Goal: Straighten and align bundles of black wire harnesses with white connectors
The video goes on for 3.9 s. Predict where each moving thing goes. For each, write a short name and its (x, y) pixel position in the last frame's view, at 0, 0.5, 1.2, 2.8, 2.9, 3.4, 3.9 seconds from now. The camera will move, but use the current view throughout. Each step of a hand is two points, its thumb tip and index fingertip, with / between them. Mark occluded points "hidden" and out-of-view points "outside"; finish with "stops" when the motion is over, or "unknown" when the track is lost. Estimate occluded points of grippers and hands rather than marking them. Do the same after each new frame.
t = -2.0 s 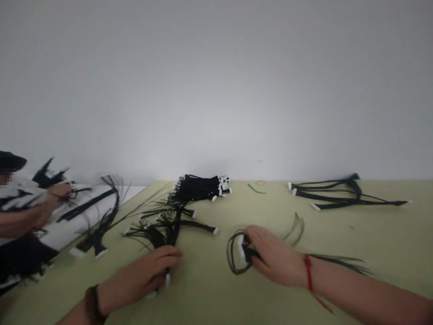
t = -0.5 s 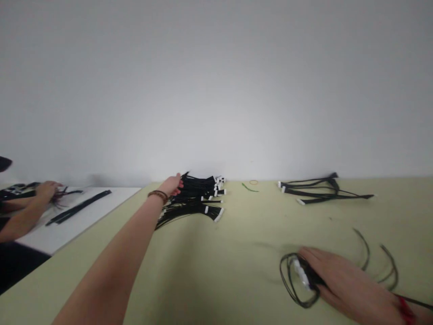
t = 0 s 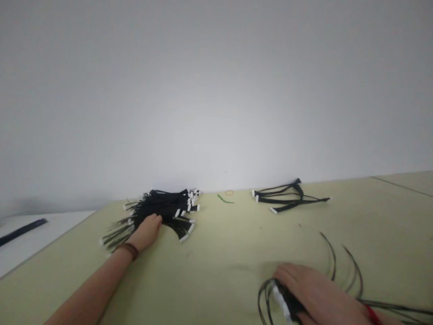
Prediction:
looped black wire harness with white connectors: (283, 301) (226, 232) (234, 287) (217, 268) (220, 271) (229, 296) (229, 295)
bunch of black wire harnesses with white connectors: (154, 224) (146, 228) stops
left hand: (169, 229)/(170, 222) (226, 246)/(226, 214) (242, 285)/(231, 290) (219, 259)/(219, 249) (222, 260)/(225, 253) (232, 281)/(239, 270) (232, 286)/(239, 274)
right hand: (304, 311)/(275, 291) (224, 234)/(241, 218) (240, 260)/(245, 279) outside outside (264, 324)/outside (252, 319)/outside

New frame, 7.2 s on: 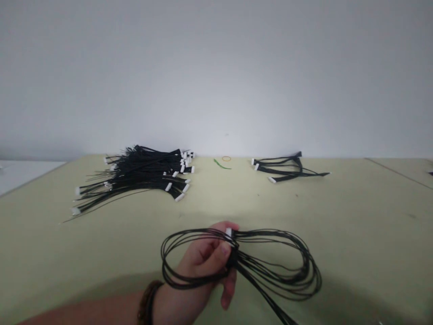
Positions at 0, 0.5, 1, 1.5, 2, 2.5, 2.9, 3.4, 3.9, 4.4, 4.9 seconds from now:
looped black wire harness with white connectors: (235, 255) (233, 258) (231, 255) (235, 259) (236, 249) (240, 268) (238, 267) (241, 269) (230, 245) (230, 253) (233, 254)
left hand: (231, 241)/(239, 231) (229, 240)/(237, 231) (232, 242)/(234, 229) (240, 249)/(240, 237) (239, 236)/(234, 227) (234, 262)/(242, 247) (232, 267)/(240, 250) (228, 267)/(238, 246) (231, 238)/(229, 223) (239, 247)/(232, 231) (243, 248)/(236, 235)

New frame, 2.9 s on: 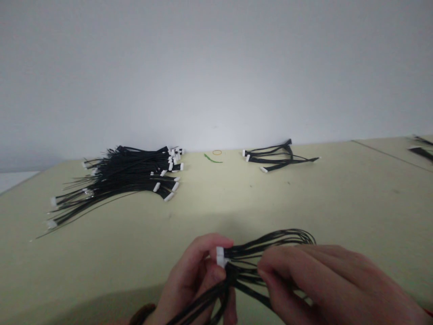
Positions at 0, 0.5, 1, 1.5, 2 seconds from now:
looped black wire harness with white connectors: (228, 272) (232, 272) (220, 246) (222, 254) (224, 255)
left hand: (222, 271)/(230, 251) (220, 270)/(229, 246) (222, 237)/(220, 221) (230, 248)/(223, 230) (233, 249)/(227, 233)
right hand: (270, 267)/(261, 274) (263, 284)/(258, 284) (289, 257)/(278, 255) (266, 266)/(255, 281) (257, 261)/(261, 282)

